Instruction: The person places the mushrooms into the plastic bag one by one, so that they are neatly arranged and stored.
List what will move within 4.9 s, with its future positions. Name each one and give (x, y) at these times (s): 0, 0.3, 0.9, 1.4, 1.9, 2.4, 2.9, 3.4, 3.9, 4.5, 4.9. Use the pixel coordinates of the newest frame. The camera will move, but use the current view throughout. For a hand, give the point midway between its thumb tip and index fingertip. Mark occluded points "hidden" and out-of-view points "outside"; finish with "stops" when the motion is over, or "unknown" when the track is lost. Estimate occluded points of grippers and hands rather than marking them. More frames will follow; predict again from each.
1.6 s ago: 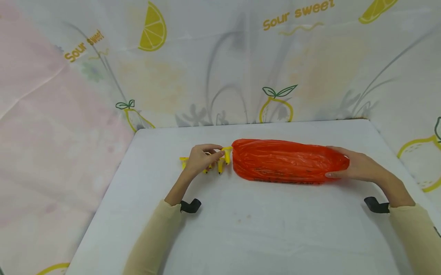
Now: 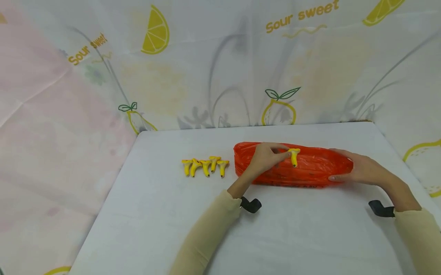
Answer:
yellow mushroom: (294, 156) (303, 157) (316, 162) stops
left hand: (287, 153) (297, 154) (311, 159) (313, 159) (310, 158) (300, 157) (275, 154) (250, 152) (226, 153) (201, 158) (189, 162)

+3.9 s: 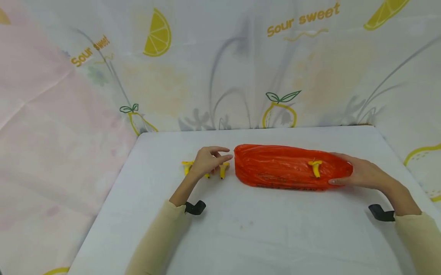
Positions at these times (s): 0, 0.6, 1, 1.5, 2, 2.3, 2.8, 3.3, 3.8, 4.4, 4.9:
yellow mushroom: (187, 167) (187, 167) (187, 167) (187, 167) (187, 169) (186, 167) (192, 161) (207, 156) (227, 154) (248, 155) (263, 156)
left hand: (226, 155) (201, 160) (189, 164) (182, 166) (181, 166) (180, 164) (184, 158) (200, 153) (220, 152) (241, 152) (257, 153)

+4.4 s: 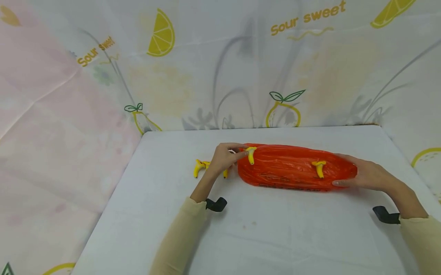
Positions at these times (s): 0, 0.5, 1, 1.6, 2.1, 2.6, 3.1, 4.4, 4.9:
yellow mushroom: (251, 154) (266, 156) (283, 158) (298, 165) (303, 166) stops
left hand: (244, 151) (260, 152) (278, 154) (294, 160) (300, 162) (301, 163) (293, 160) (249, 159) (228, 161)

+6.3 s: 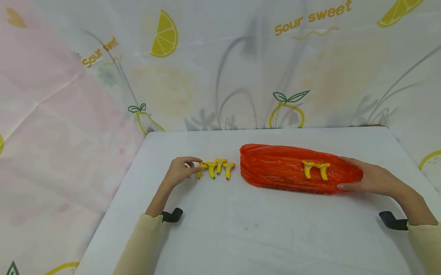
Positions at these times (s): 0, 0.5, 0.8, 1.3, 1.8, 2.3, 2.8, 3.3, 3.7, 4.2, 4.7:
yellow mushroom: (200, 170) (199, 169) (199, 168) (201, 164) (215, 158) (228, 154) (240, 151) (260, 153) (270, 155) (283, 162) (291, 163)
left hand: (198, 167) (194, 166) (193, 165) (196, 162) (209, 155) (222, 151) (234, 149) (255, 149) (266, 152) (279, 158) (287, 159)

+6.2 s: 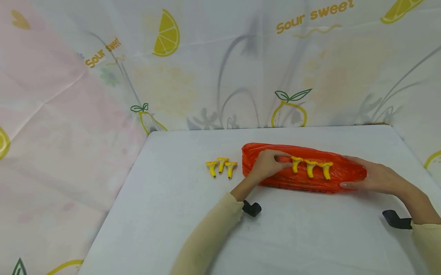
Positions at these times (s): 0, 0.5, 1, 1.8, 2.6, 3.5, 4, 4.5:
left hand: (289, 161) (279, 161) (264, 161) (231, 160) (207, 164) (206, 166) (206, 165) (209, 163)

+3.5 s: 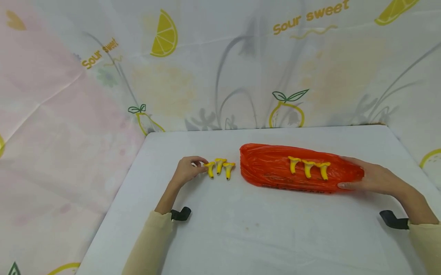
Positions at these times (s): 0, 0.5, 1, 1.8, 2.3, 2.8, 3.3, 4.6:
yellow mushroom: (210, 169) (210, 168) (213, 165) (231, 159) (246, 157) (262, 156) (276, 159) (284, 163)
left hand: (204, 167) (204, 166) (207, 164) (224, 156) (239, 154) (256, 153) (271, 155) (280, 158)

